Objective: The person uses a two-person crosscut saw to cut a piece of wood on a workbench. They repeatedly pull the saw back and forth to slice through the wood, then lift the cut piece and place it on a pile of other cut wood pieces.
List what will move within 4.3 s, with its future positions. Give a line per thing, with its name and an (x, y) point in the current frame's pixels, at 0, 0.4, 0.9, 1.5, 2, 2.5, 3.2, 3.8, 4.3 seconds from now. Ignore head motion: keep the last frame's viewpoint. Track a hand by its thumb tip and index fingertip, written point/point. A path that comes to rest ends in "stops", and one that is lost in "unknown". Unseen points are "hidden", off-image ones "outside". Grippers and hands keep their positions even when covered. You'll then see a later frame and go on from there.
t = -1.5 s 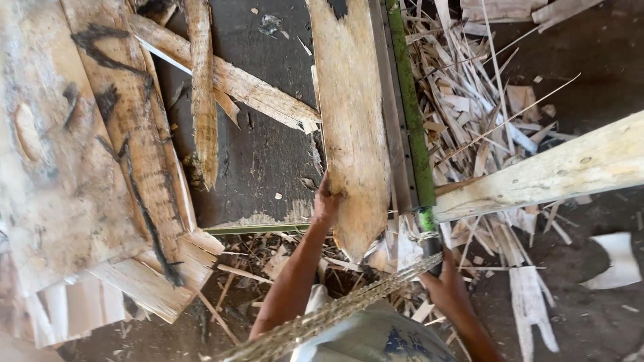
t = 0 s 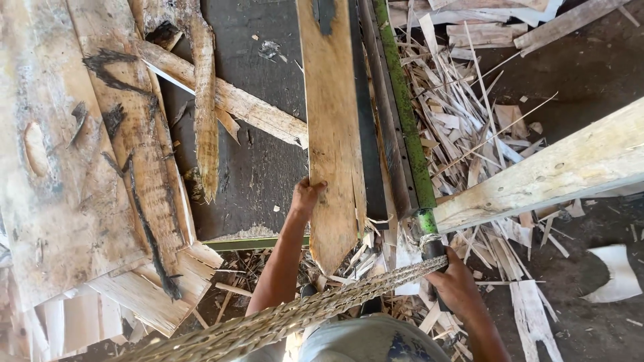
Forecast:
wide veneer sheet with a forked end: (331, 126) (250, 100) (204, 157) (208, 184) (203, 182) (214, 212) (199, 258) outside hidden
green cutter blade with lever handle: (404, 121) (408, 132) (410, 139) (416, 129) (391, 142) (402, 105) stops
left hand: (324, 184)/(323, 179) (319, 163)/(316, 162) (261, 181)/(264, 179) (279, 194)/(278, 193) (280, 193)/(274, 191) (254, 236)/(256, 238) (230, 297)/(219, 287) outside (144, 302)/(134, 291)
right hand: (425, 273)/(434, 254) (428, 271)/(434, 254) (422, 272)/(438, 255) (438, 277)/(452, 251) (410, 275)/(422, 253) (429, 266)/(423, 263) (357, 292)/(357, 275) (59, 329)/(76, 273) (218, 317)/(219, 304)

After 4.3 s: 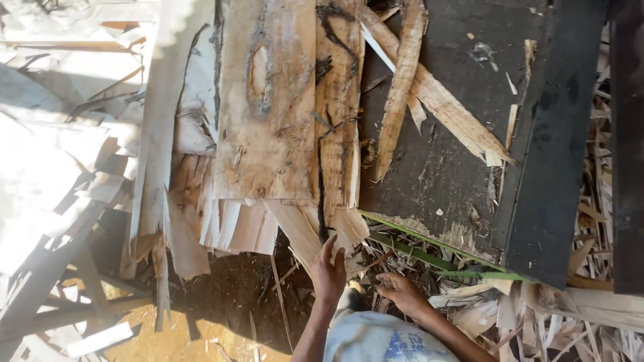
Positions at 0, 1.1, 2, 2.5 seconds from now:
long narrow veneer strip with a wide bark end: (402, 80) (394, 87) (443, 220) (463, 272)
left hand: (339, 248)/(330, 234) (386, 163)/(378, 163) (452, 237)/(466, 243) (458, 214)/(468, 215)

